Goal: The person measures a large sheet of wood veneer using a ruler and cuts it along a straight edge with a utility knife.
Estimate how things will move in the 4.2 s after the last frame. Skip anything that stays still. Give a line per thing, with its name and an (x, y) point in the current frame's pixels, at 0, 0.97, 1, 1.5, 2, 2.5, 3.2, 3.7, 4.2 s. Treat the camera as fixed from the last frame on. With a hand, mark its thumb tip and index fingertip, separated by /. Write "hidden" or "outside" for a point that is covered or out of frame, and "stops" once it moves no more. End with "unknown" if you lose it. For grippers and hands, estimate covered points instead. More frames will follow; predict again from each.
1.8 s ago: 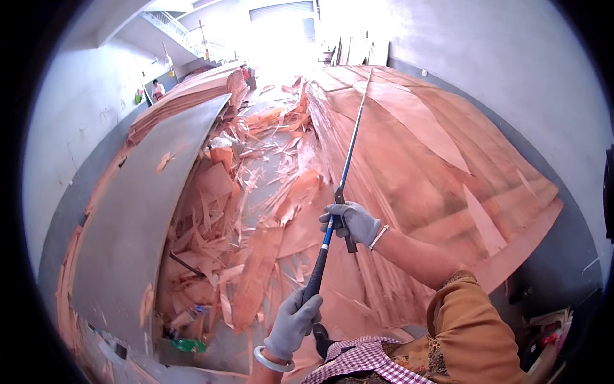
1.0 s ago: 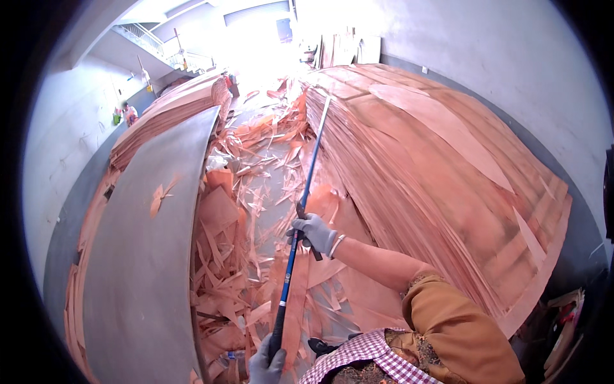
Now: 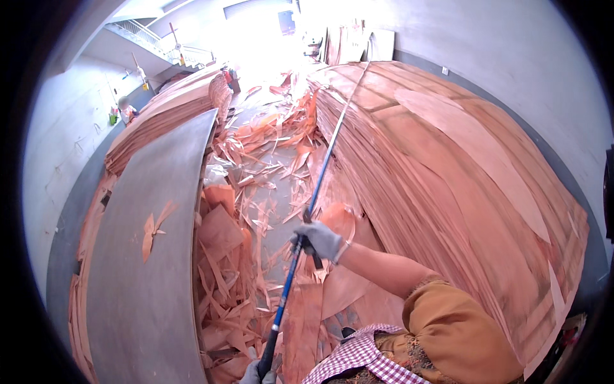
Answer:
long blue pole with black handle: (312, 206) (275, 196) (274, 195) (231, 221) (160, 282) (127, 239) hidden hidden hidden
black utility knife: (312, 238) (282, 213) (281, 213) (260, 271) (318, 261) (284, 215) (316, 174) (331, 120) (332, 94)
left hand: (270, 370)/(269, 363) (260, 335)/(257, 336) (259, 334)/(257, 335) (282, 355)/(278, 350) (209, 366)/(216, 376) (161, 288)/(153, 284) (245, 171)/(246, 168) (293, 111)/(295, 109) (324, 96)/(325, 91)
right hand: (295, 225)/(295, 232) (268, 210)/(268, 216) (264, 209)/(264, 214) (260, 280)/(260, 282) (309, 262)/(305, 266) (275, 212)/(275, 217) (311, 170)/(311, 173) (329, 117)/(328, 122) (329, 93)/(330, 97)

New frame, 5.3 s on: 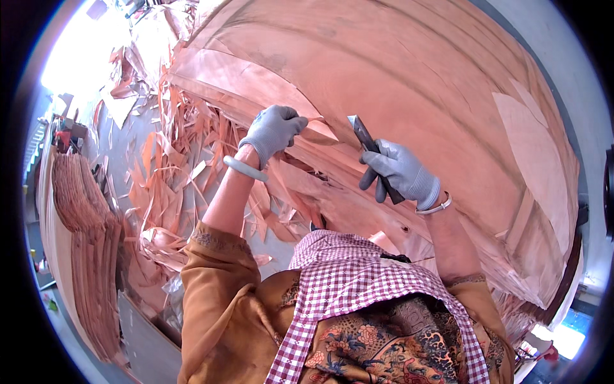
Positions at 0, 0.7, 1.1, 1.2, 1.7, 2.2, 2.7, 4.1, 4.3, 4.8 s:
black utility knife: (375, 159) (338, 139) (339, 140) (352, 154) (408, 148) (322, 81) (304, 87) (386, 152) (395, 157) (408, 151)
pale tapered veneer strip: (261, 86) (254, 82) (252, 81) (252, 81) (252, 81) (254, 79) (256, 81) (248, 75) (253, 72) (271, 68)
left hand: (303, 120)/(297, 130) (306, 115)/(298, 122) (305, 150)/(301, 154) (284, 177)/(281, 178) (250, 99)/(251, 98) (265, 92)/(267, 94) (276, 101)/(278, 102) (266, 86)/(269, 87) (270, 76)/(273, 77) (263, 72)/(271, 68)
right hand: (365, 154)/(364, 159) (335, 148)/(342, 155) (335, 151)/(342, 157) (344, 155)/(348, 162) (409, 170)/(396, 164) (320, 92)/(323, 94) (307, 93)/(315, 92) (387, 170)/(389, 143) (396, 174)/(400, 150) (414, 161)/(413, 151)

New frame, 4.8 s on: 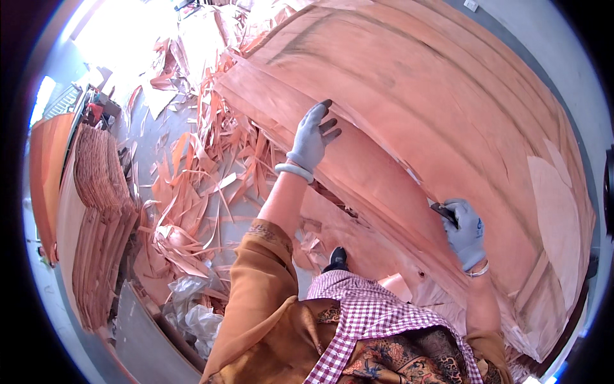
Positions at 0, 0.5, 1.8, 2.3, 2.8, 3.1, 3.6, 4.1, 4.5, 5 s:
black utility knife: (445, 212) (433, 226) (414, 276) (440, 369) outside outside outside outside outside outside
pale tapered veneer strip: (331, 110) (315, 105) hidden hidden hidden hidden hidden hidden hidden hidden
left hand: (319, 109)/(327, 105) (309, 100)/(324, 96) (340, 163)/(339, 152) (471, 271)/(476, 249) (506, 360)/(511, 351) (511, 364)/(512, 360) outside (483, 372)/(481, 369) outside outside
right hand: (448, 222)/(450, 212) (442, 228)/(445, 222) (414, 288)/(421, 276) (436, 374)/(437, 371) outside outside outside outside outside outside

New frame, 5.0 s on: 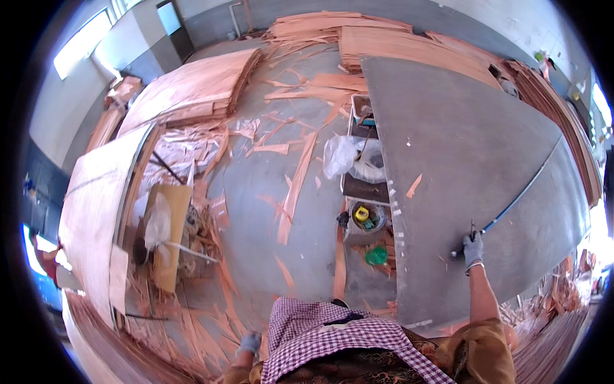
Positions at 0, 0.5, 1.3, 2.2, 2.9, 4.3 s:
long blue pole with black handle: (518, 197) (386, 172) (311, 79) (323, 29) (349, 12) (388, 29)
black utility knife: (472, 233) (288, 202) (282, 91) (299, 40) (322, 14) (355, 24)
left hand: (260, 336)/(258, 336) (235, 212)/(240, 209) (224, 123)/(224, 122) (264, 54)/(264, 55) (303, 15)/(307, 16) (347, 22)/(349, 23)
right hand: (465, 239)/(469, 236) (281, 206)/(281, 203) (278, 91)/(279, 92) (295, 41)/(294, 41) (319, 14)/(321, 14) (353, 24)/(354, 26)

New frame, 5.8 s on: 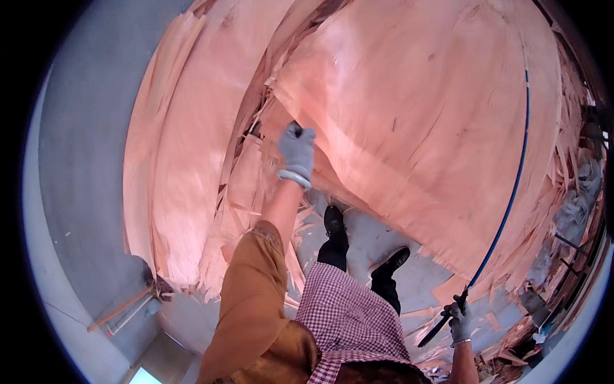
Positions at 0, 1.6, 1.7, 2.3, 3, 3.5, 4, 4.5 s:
long blue pole with black handle: (518, 178) (523, 62) (522, 58) hidden hidden hidden (503, 30) (524, 35)
black utility knife: (460, 302) hidden hidden (443, 245) (440, 256) (436, 243) (437, 239) (415, 238)
large thin veneer sheet: (413, 115) (521, 142) (518, 142) (469, 125) (463, 157) (459, 129) (478, 114) (491, 120)
left hand: (310, 129)/(306, 134) (521, 224)/(523, 215) (521, 224)/(523, 215) (308, 56)/(299, 53) (321, 24)/(316, 23) (334, 11)/(330, 12) (444, 61)/(436, 46) (494, 111)/(478, 79)
right hand: (455, 305)/(455, 298) (442, 251)/(449, 233) (442, 243)/(451, 226) (439, 248)/(443, 236) (437, 261)/(441, 249) (431, 250)/(433, 233) (432, 250)/(433, 227) (414, 250)/(419, 231)

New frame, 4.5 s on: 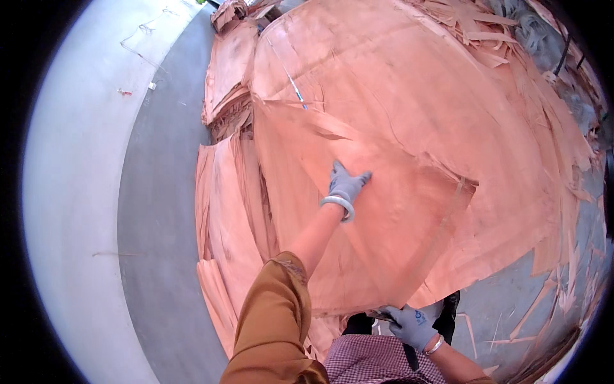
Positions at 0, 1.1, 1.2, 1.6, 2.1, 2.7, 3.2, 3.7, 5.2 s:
long blue pole with black handle: (303, 104) (470, 297) (476, 298) (520, 291) (537, 124) (518, 170) (450, 201) (415, 190) (488, 332)
black utility knife: (384, 317) (479, 311) (483, 312) (522, 300) (567, 281) (546, 257) (518, 227) (524, 228) (463, 268)
large thin veneer sheet: (374, 178) (417, 124) (431, 121) (477, 106) (494, 132) (502, 177) (478, 195) (442, 176) (420, 190)
left hand: (367, 172)/(342, 163) (437, 132)/(430, 114) (451, 131)/(444, 111) (511, 117)/(497, 96) (537, 174)/(532, 163) (508, 303)/(506, 297) (483, 316)/(485, 311) (449, 339)/(447, 346) (495, 321)/(495, 331)
right hand: (390, 324)/(385, 310) (475, 320)/(474, 309) (478, 321)/(479, 310) (517, 305)/(516, 297) (564, 283)/(566, 273) (542, 261)/(539, 254) (513, 234)/(512, 227) (521, 238)/(518, 223) (464, 279)/(456, 268)

